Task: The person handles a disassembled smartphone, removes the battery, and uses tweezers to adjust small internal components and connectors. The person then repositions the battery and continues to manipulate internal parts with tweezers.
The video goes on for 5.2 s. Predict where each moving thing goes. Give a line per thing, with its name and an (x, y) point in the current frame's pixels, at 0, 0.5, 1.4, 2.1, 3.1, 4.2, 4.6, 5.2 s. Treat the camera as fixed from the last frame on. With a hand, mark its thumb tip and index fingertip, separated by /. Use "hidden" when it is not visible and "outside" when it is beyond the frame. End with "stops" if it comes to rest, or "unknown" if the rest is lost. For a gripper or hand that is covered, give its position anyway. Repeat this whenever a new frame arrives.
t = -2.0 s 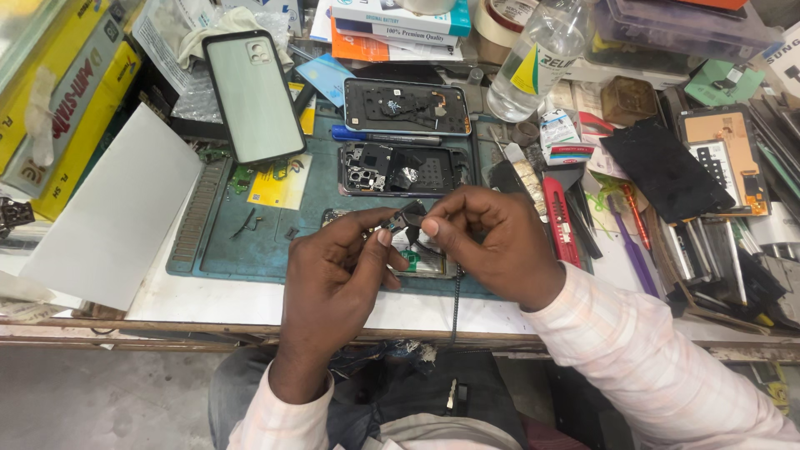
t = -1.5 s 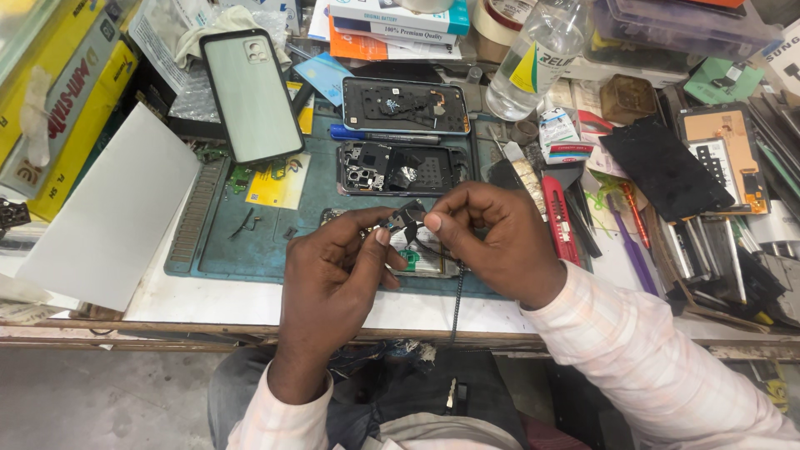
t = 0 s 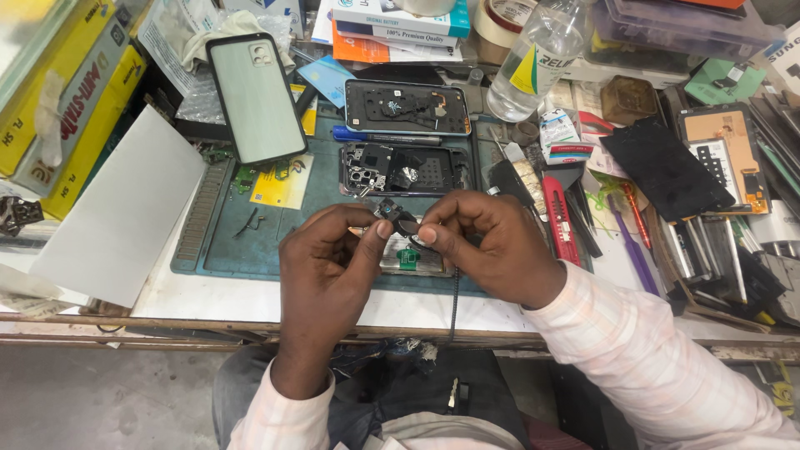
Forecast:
small black phone component with flex cable: (398, 217) (397, 221) (398, 229) (406, 231) stops
left hand: (388, 225)/(384, 227) (384, 224)/(388, 226) (390, 234)/(390, 234) (398, 240)/(396, 236) (395, 239)/(392, 239) stops
right hand: (425, 237)/(427, 235) (422, 244)/(423, 243) (431, 237)/(434, 236) (428, 242)/(434, 242) (429, 237)/(422, 217) (429, 232)/(427, 225) (430, 235)/(420, 225) (433, 235)/(421, 228)

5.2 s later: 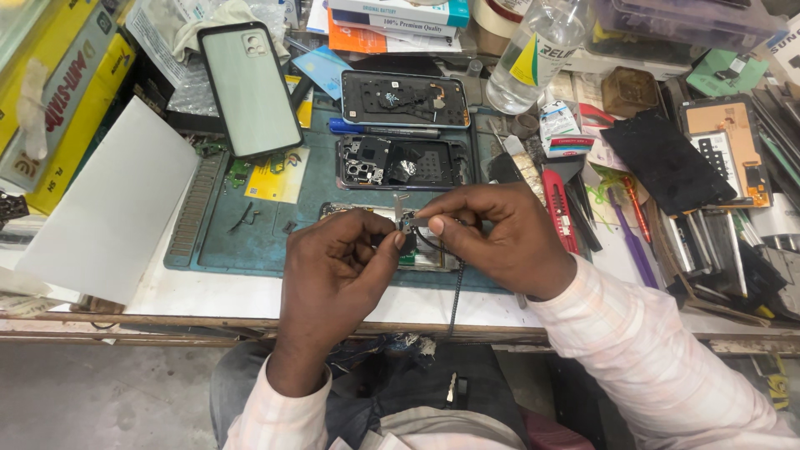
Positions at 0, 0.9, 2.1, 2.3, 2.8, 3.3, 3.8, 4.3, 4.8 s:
small black phone component with flex cable: (406, 229) (406, 230) (407, 233) (406, 232) (408, 234) (410, 234) (403, 226) (399, 220) (401, 209)
left hand: (398, 239)/(393, 239) (403, 241)/(394, 241) (400, 241)/(395, 244) (399, 240)/(394, 243) (403, 242)/(395, 244) (404, 242)/(395, 249) (394, 233)/(395, 232) (383, 224)/(386, 218) (379, 221)/(382, 204)
right hand: (435, 229)/(422, 221) (434, 232)/(420, 225) (438, 232)/(426, 226) (435, 230)/(427, 225) (433, 233)/(422, 227) (436, 225)/(427, 218) (426, 237)/(429, 227) (425, 242)/(427, 235) (431, 231)/(434, 227)

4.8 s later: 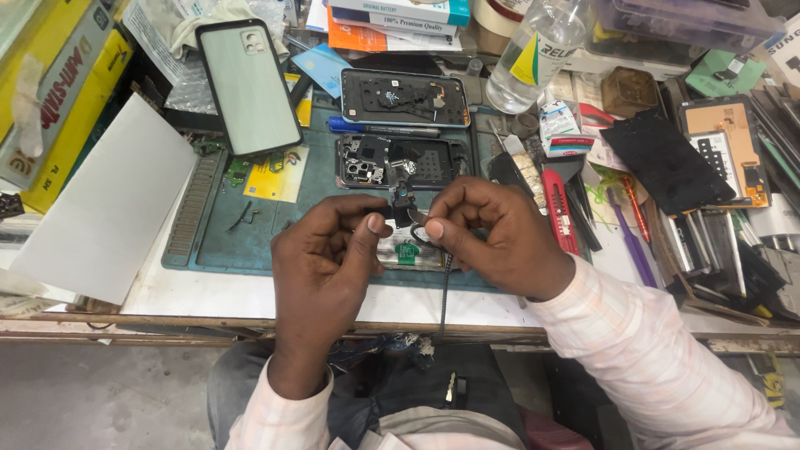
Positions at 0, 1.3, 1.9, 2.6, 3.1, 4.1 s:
small black phone component with flex cable: (401, 209) (387, 233) (394, 366) (374, 440) outside outside
black braided charging cable: (444, 296) (445, 291) (465, 316) (453, 445) outside outside
left hand: (380, 221)/(382, 204) (386, 227)/(385, 227) (399, 376)/(394, 379) (389, 448)/(388, 445) outside outside
right hand: (432, 231)/(435, 227) (426, 242)/(435, 213) outside outside/(487, 426) outside outside

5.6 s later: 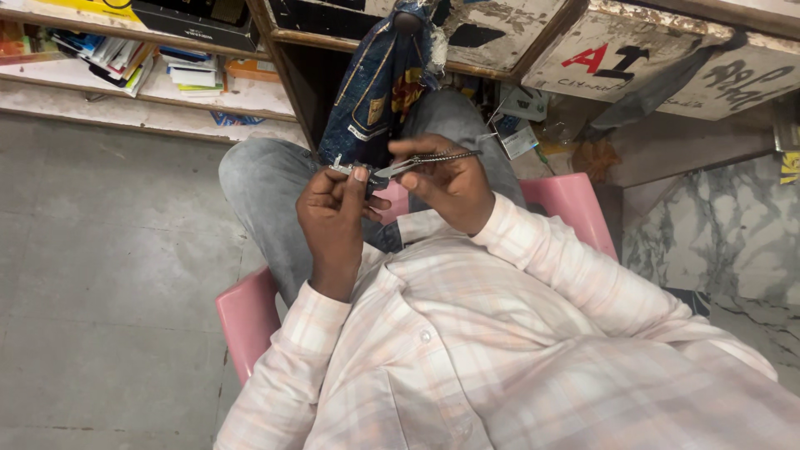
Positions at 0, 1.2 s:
right hand: (404, 180)/(396, 140) (421, 160)/(417, 160)

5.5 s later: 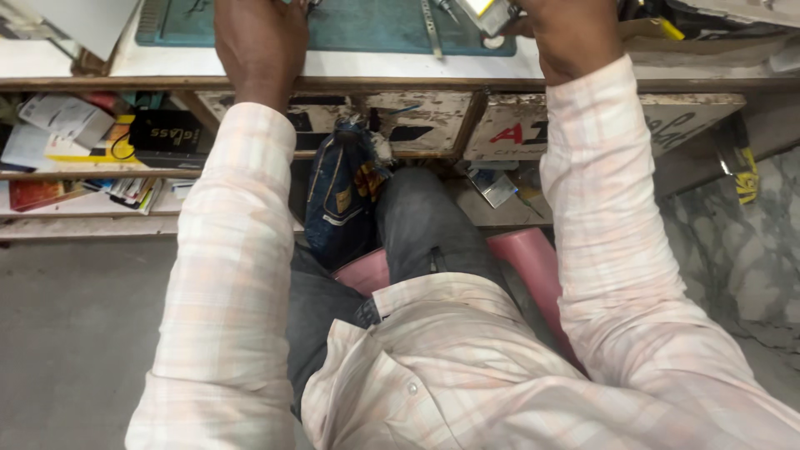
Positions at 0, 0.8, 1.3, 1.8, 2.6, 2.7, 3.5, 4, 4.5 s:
opened smartphone with white battery: (485, 11) (319, 200) (320, 257) (330, 271) (335, 263) (335, 260) (320, 263) stops
perforated metal tweezers: (429, 22) (429, 22) hidden hidden (412, 215) (410, 221) (367, 252) (369, 251) (372, 247)
left hand: (296, 4)/(282, 11) (309, 224)/(324, 185) (329, 256)/(330, 217) (345, 287)/(315, 224) (347, 285)/(325, 227) (349, 283)/(323, 228) (336, 275)/(324, 225) (331, 268)/(328, 229) (345, 279)/(329, 229)
right hand: outside (362, 200)/(345, 175) unknown

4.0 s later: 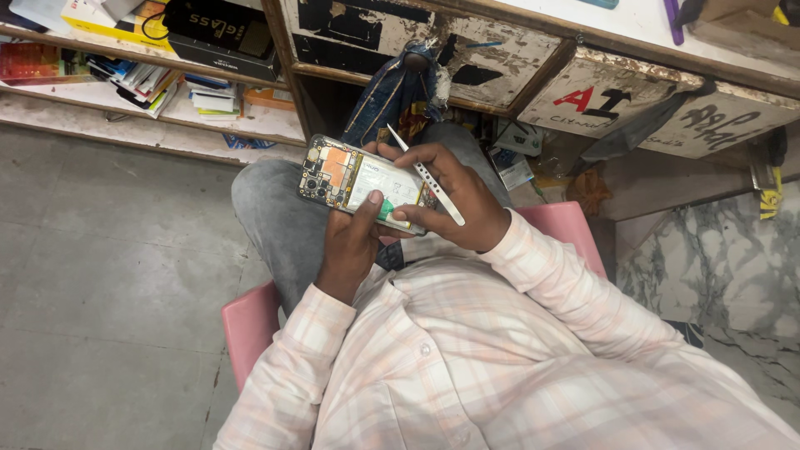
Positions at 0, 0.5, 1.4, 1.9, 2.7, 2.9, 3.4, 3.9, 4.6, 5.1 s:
opened smartphone with white battery: (364, 185) (370, 185) (357, 182) (381, 200) (386, 209) stops
perforated metal tweezers: (428, 177) (431, 174) (448, 165) (451, 175) (454, 175) (455, 175) (457, 178) (457, 181) stops
left hand: (375, 194)/(373, 157) (388, 208)/(375, 157) (377, 202)/(363, 143) (386, 221)/(388, 186) (389, 232)/(400, 196) (392, 232)/(400, 202) (392, 233)/(402, 208) stops
right hand: (399, 214)/(400, 165) (406, 212)/(404, 161) (425, 170)/(420, 141) (423, 179)/(417, 160) (429, 177)/(425, 165) (429, 178)/(426, 165) (429, 179)/(427, 169) (425, 185)/(427, 175) stops

